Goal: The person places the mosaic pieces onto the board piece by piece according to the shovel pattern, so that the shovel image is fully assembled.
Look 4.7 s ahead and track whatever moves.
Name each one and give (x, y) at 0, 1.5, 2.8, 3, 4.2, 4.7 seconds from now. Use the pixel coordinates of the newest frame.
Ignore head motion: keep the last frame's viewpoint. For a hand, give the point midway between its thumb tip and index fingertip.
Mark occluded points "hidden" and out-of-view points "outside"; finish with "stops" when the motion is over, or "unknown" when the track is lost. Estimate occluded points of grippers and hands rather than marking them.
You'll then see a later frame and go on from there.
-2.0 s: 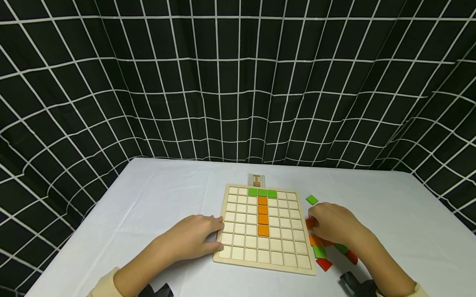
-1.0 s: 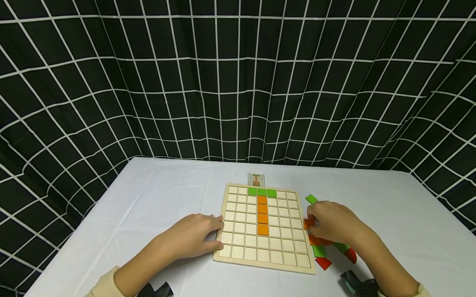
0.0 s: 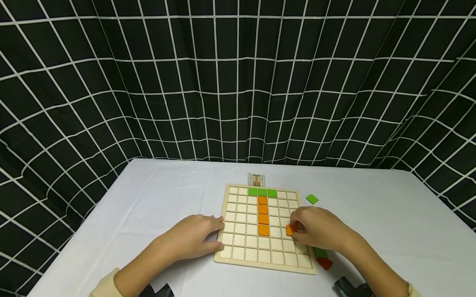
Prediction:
orange square tile: (291, 230) (276, 231) (261, 232) (259, 231) (252, 229) (252, 230)
right hand: (299, 234) (285, 234) (271, 235) (269, 234) (263, 236) (263, 241)

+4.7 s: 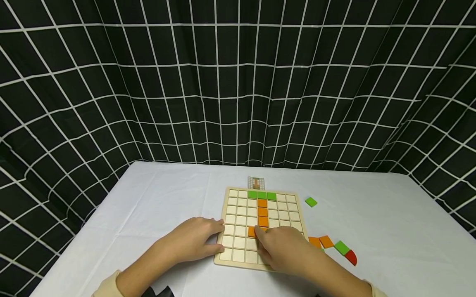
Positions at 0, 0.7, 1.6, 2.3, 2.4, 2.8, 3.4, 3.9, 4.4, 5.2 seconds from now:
orange square tile: (326, 242) (326, 242) hidden hidden hidden (327, 242) (325, 242) (321, 239) (307, 237) (292, 236)
right hand: (263, 243) (265, 243) (310, 254) (322, 252) (324, 249) (333, 246) (334, 245) (329, 244) (314, 242) (301, 239)

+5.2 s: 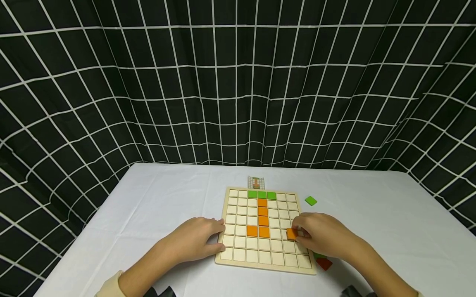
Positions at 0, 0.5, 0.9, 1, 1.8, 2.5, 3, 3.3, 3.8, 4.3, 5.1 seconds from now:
orange square tile: (292, 234) (286, 234) (284, 235) (283, 234) (280, 234) (277, 233) stops
right hand: (301, 237) (296, 237) (293, 238) (292, 237) (289, 238) (286, 236) (285, 236) (284, 236) (292, 234) (315, 239) (343, 246)

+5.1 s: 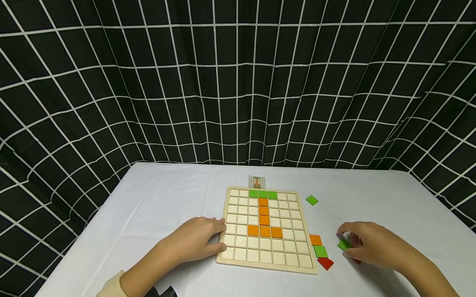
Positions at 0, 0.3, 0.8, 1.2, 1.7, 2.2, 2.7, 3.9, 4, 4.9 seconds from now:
orange square tile: (315, 240) (315, 240) (315, 240) (315, 240) (315, 240) (315, 240) (317, 238) (292, 240) (289, 240) (274, 240)
green square tile: (344, 245) (345, 246) (335, 242) (325, 238) stops
red quarter-circle tile: (356, 260) (354, 252) (345, 246) (335, 239) hidden hidden hidden hidden hidden hidden
right hand: (344, 246) (353, 252) (352, 250) (339, 244) (322, 244) (323, 245) (326, 243) (301, 243) (299, 243) (284, 245)

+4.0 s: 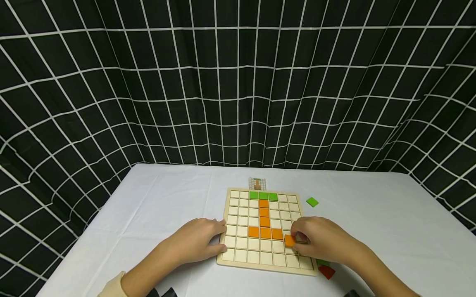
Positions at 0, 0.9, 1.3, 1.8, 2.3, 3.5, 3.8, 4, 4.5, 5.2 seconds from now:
orange square tile: (290, 241) (275, 242) (269, 243) (265, 243) stops
right hand: (299, 245) (285, 247) (279, 247) (275, 247) (279, 246) (317, 208) (319, 209) (321, 210) (321, 212) (317, 214)

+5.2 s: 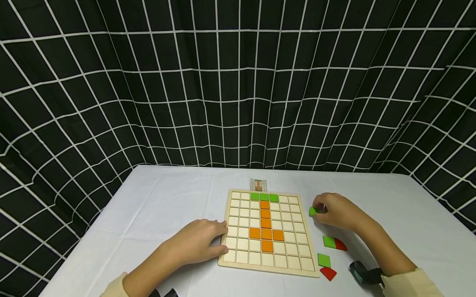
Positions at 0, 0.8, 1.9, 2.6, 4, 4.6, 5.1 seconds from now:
green square tile: (313, 211) (308, 213) (297, 222) (287, 228) (266, 237) (257, 243) (254, 244)
right hand: (318, 215) (313, 217) (301, 224) (291, 230) (271, 239) (263, 246) (261, 246)

